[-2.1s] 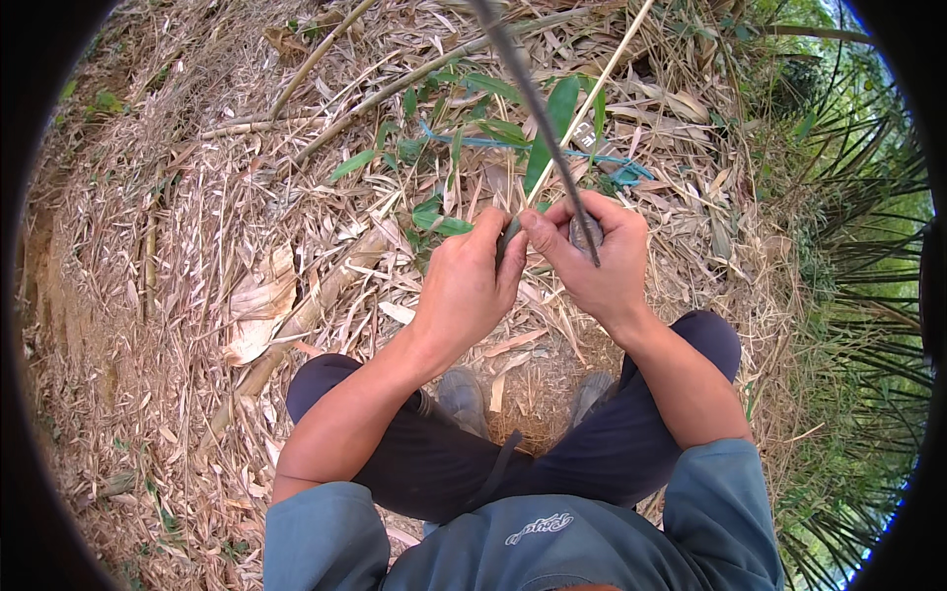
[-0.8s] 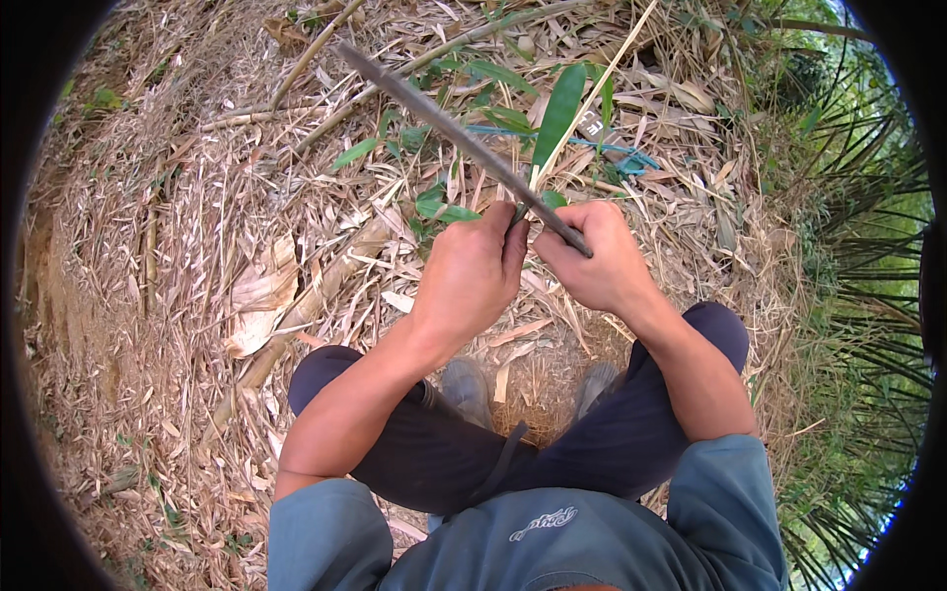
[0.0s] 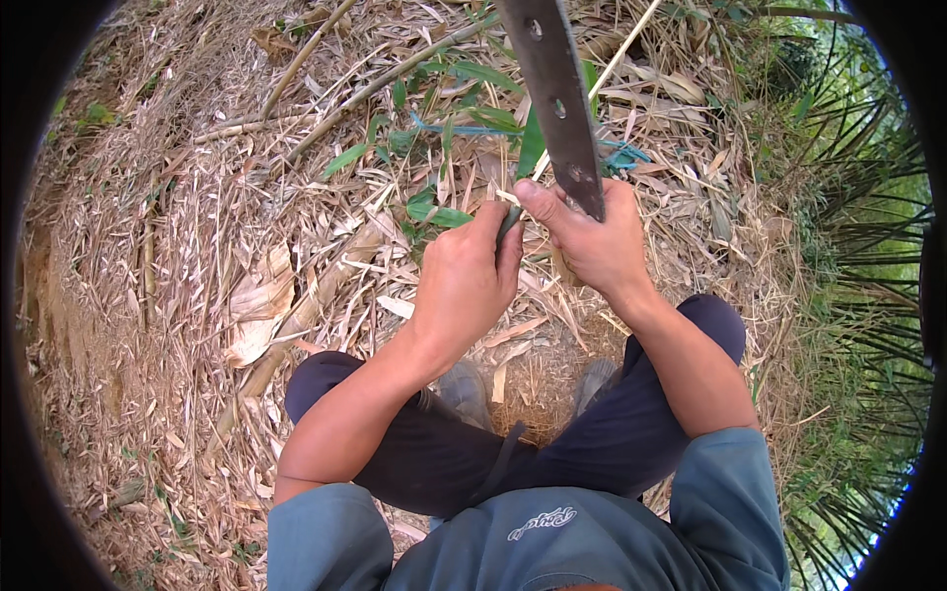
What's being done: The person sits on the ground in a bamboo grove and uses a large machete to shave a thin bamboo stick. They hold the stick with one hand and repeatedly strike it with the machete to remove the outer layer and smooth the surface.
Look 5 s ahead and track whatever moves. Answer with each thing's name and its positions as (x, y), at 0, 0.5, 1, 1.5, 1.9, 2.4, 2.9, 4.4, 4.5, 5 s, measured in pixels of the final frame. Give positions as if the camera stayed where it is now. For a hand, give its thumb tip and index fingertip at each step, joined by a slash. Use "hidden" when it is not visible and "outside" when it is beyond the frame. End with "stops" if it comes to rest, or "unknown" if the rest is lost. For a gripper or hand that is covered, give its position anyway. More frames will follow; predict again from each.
large machete with perforated blade: (562, 118) (563, 123) (639, 110) (484, 110) (485, 118) (448, 232) (470, 187) (567, 166) (676, 62) (573, 96)
thin bamboo stick: (540, 167) (541, 167) (530, 126) (542, 60) (533, 78) (512, 126) (536, 120) (624, 116) (620, 164) (538, 149)
left hand: (515, 227)/(501, 228) (514, 231)/(504, 225) (502, 205)/(500, 202) (486, 187)/(495, 206) (491, 194)/(491, 209) (489, 242)/(496, 205) (489, 235)/(489, 223) (545, 261)/(537, 217) (556, 275)/(554, 236) (524, 214)/(522, 223)
right hand: (524, 193)/(547, 223) (525, 200)/(536, 218) (581, 160)/(590, 187) (567, 195)/(592, 164) (566, 187)/(594, 163) (555, 225)/(574, 205) (565, 205)/(590, 190) (661, 183)/(683, 171) (705, 156)/(717, 158) (635, 152)/(654, 145)

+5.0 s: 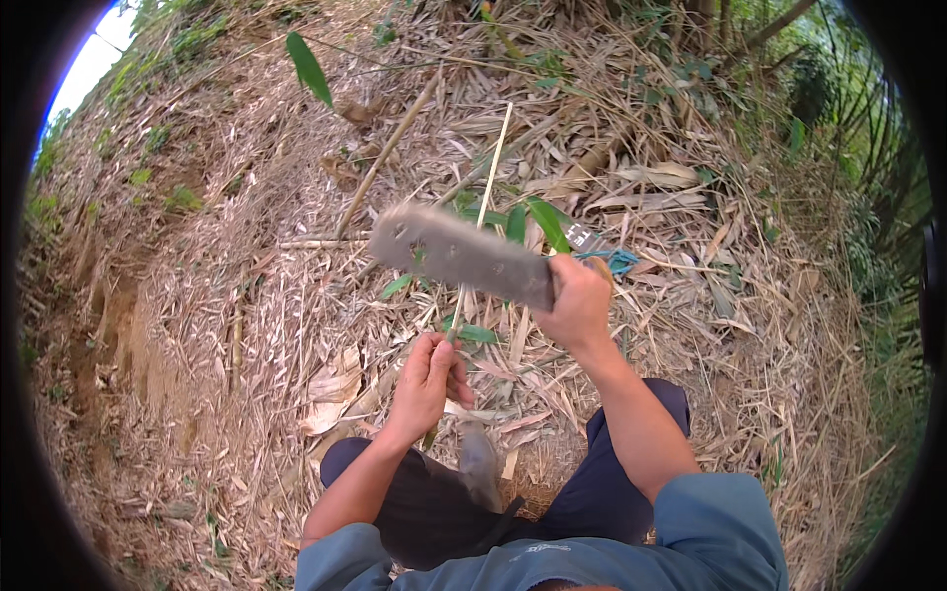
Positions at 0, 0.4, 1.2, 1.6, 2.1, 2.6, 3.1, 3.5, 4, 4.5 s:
large machete with perforated blade: (481, 262) (453, 379) (483, 351) (484, 358) (464, 384) (464, 393) (476, 378) (469, 393) (496, 316) (497, 292)
thin bamboo stick: (460, 303) (481, 318) (479, 388) (498, 323) (495, 335) (485, 340) (499, 337) (493, 344) (484, 359) (497, 369)
left hand: (446, 344)/(459, 348) (477, 394)/(484, 398) (473, 423)/(479, 404) (475, 420)/(479, 401) (472, 415)/(477, 416) (469, 410)/(465, 420) (485, 409)/(492, 392) (475, 402)/(484, 385) (472, 411)/(484, 382) (471, 436)/(488, 404)
right hand: (534, 288)/(551, 277) (502, 356)/(514, 342) (521, 357)/(534, 347) (524, 350)/(546, 343) (515, 357)/(529, 350) (516, 372)/(525, 360) (527, 357)/(541, 345) (517, 368)/(533, 352) (541, 331)/(555, 315) (541, 309)/(559, 299)

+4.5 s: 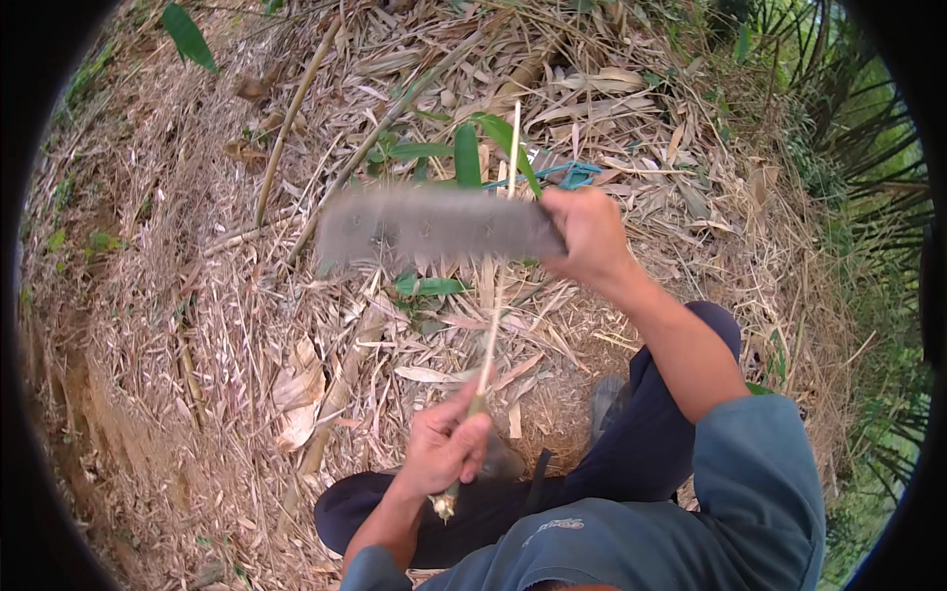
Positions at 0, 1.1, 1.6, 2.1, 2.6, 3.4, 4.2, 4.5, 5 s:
large machete with perforated blade: (466, 226) (457, 325) (472, 223) (494, 189) (480, 215) (462, 314) (620, 99) (625, 89) (540, 186)
thin bamboo stick: (494, 325) (464, 275) (483, 321) (501, 327) (491, 316) (478, 353) (511, 332) (539, 336) (519, 309)
left hand: (488, 421)/(492, 371) (469, 361)/(479, 368) (469, 355)/(497, 338) (487, 380)/(515, 360) (479, 384)/(500, 344) (481, 360)/(499, 354) (497, 387)/(505, 368) (520, 393)/(527, 374) (511, 312)/(542, 314)
right hand: (528, 236)/(547, 219) (506, 307)/(524, 284) (524, 258)/(548, 244) (546, 221)/(562, 202) (547, 223)/(565, 199) (530, 254)/(539, 242) (584, 133)/(588, 158) (582, 153)/(588, 168) (609, 198)/(633, 200)

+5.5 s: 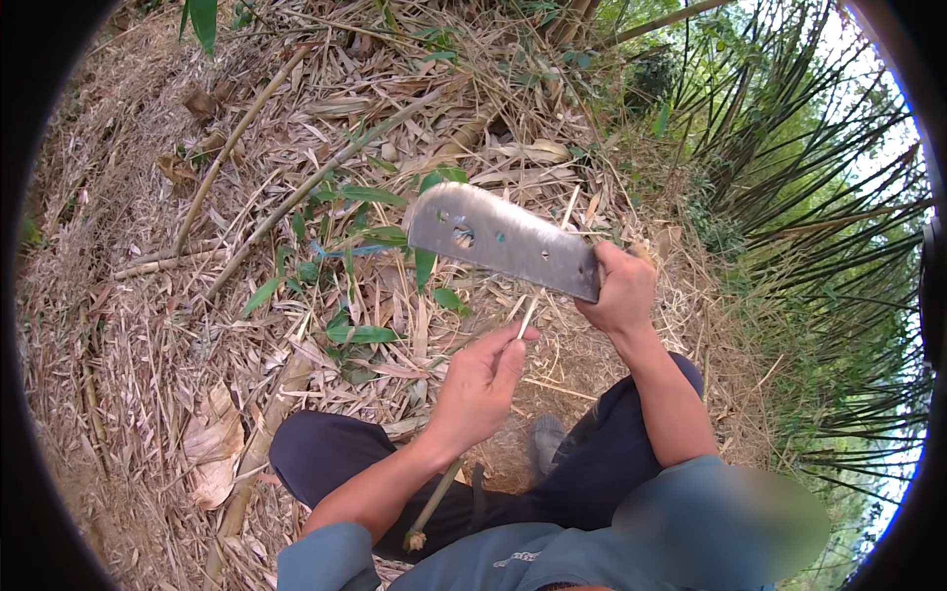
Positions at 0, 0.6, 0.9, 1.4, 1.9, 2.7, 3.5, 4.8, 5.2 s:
large machete with perforated blade: (524, 248) (480, 283) (468, 323) (479, 276) (458, 315) (467, 280) (508, 200) (573, 185) (490, 244)
thin bamboo stick: (518, 340) (489, 346) (469, 373) (477, 337) (466, 369) (469, 342) (469, 350) (481, 345) (486, 356)
left hand: (520, 344)/(530, 337) (493, 350)/(498, 333) (485, 360)/(491, 344) (481, 336)/(491, 342) (474, 348)/(491, 343) (470, 341)/(485, 346) (477, 348)/(491, 336) (493, 344)/(498, 323) (493, 350)/(499, 334)
right hand: (569, 277)/(590, 277) (539, 291)/(556, 283) (522, 309)/(547, 294) (528, 294)/(546, 280) (523, 289)/(545, 281) (522, 297)/(536, 285) (532, 268)/(552, 264) (557, 244)/(571, 253) (523, 291)/(542, 281)

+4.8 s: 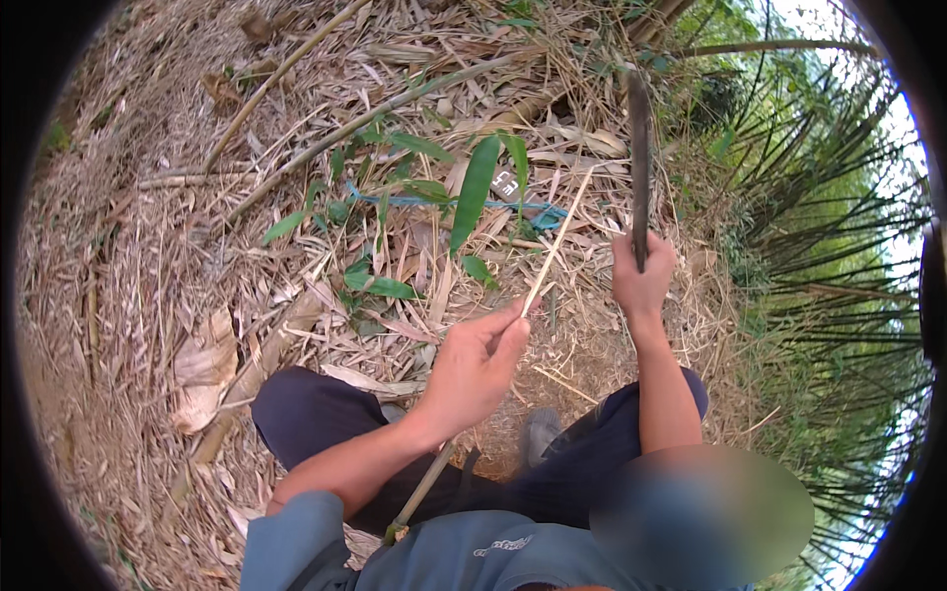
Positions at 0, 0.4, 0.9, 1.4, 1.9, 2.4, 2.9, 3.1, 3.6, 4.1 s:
large machete with perforated blade: (641, 185) (544, 224) (510, 294) (570, 219) (462, 316) (468, 297) (570, 178) (566, 184) (499, 259) (496, 289)
thin bamboo stick: (515, 328) (516, 340) (506, 346) (509, 331) (470, 365) (474, 351) (497, 340) (487, 337) (488, 338) (497, 347)
left hand: (529, 331)/(537, 310) (526, 337)/(534, 320) (524, 343)/(532, 310) (518, 317)/(536, 291) (488, 313)/(497, 341) (491, 324)/(508, 301) (500, 333)/(521, 306) (504, 319)/(520, 292) (498, 335)/(509, 318) (514, 337)/(520, 299)
right hand: (611, 241)/(622, 254) (566, 281)/(588, 275) (572, 281)/(587, 280) (586, 263)/(600, 267) (536, 309)/(554, 284) (542, 300)/(560, 277) (586, 246)/(598, 238) (581, 254)/(595, 247) (545, 295)/(567, 279) (564, 279)/(584, 273)

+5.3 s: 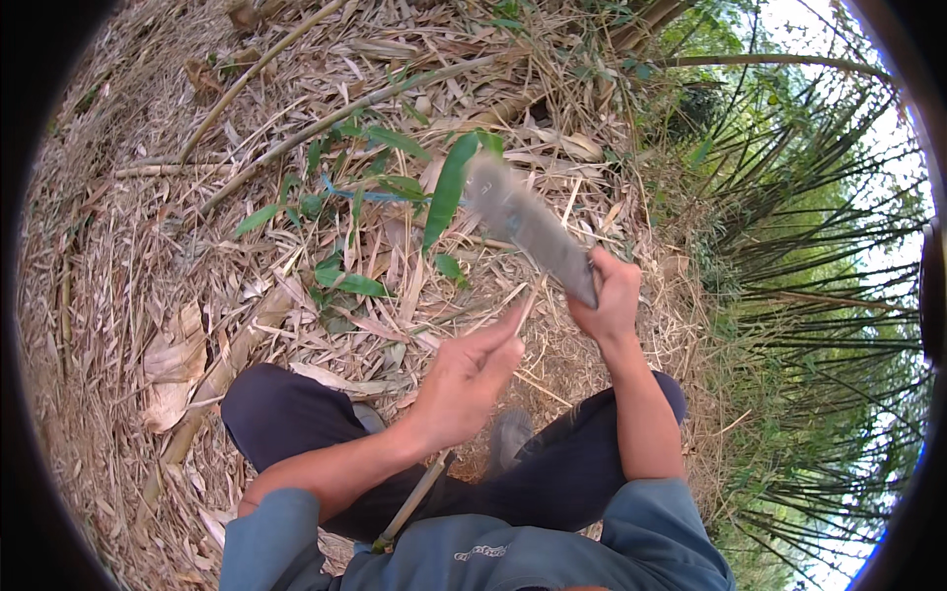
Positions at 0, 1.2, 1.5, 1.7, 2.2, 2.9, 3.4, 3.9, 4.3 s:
large machete with perforated blade: (545, 239) (583, 242) (530, 286) (562, 223) (591, 196) (485, 284) (514, 240) (572, 197) (667, 198)
thin bamboo stick: (503, 355) (519, 362) (504, 344) (510, 351) (503, 343) (477, 340) (488, 336) (495, 350) (507, 350)
left hand: (515, 348)/(519, 306) (528, 358)/(548, 345) (515, 341)/(532, 333) (520, 351)/(533, 316) (510, 345)/(524, 307) (490, 328)/(502, 297) (496, 341)/(513, 305) (496, 359)/(509, 317) (513, 365)/(522, 316)
right hand: (570, 278)/(585, 275) (586, 296)/(609, 298) (564, 318)/(589, 305) (592, 282)/(611, 277) (595, 263)/(606, 263) (550, 307)/(577, 292) (560, 291)/(581, 277) (578, 263)/(595, 256) (633, 240)/(627, 258)

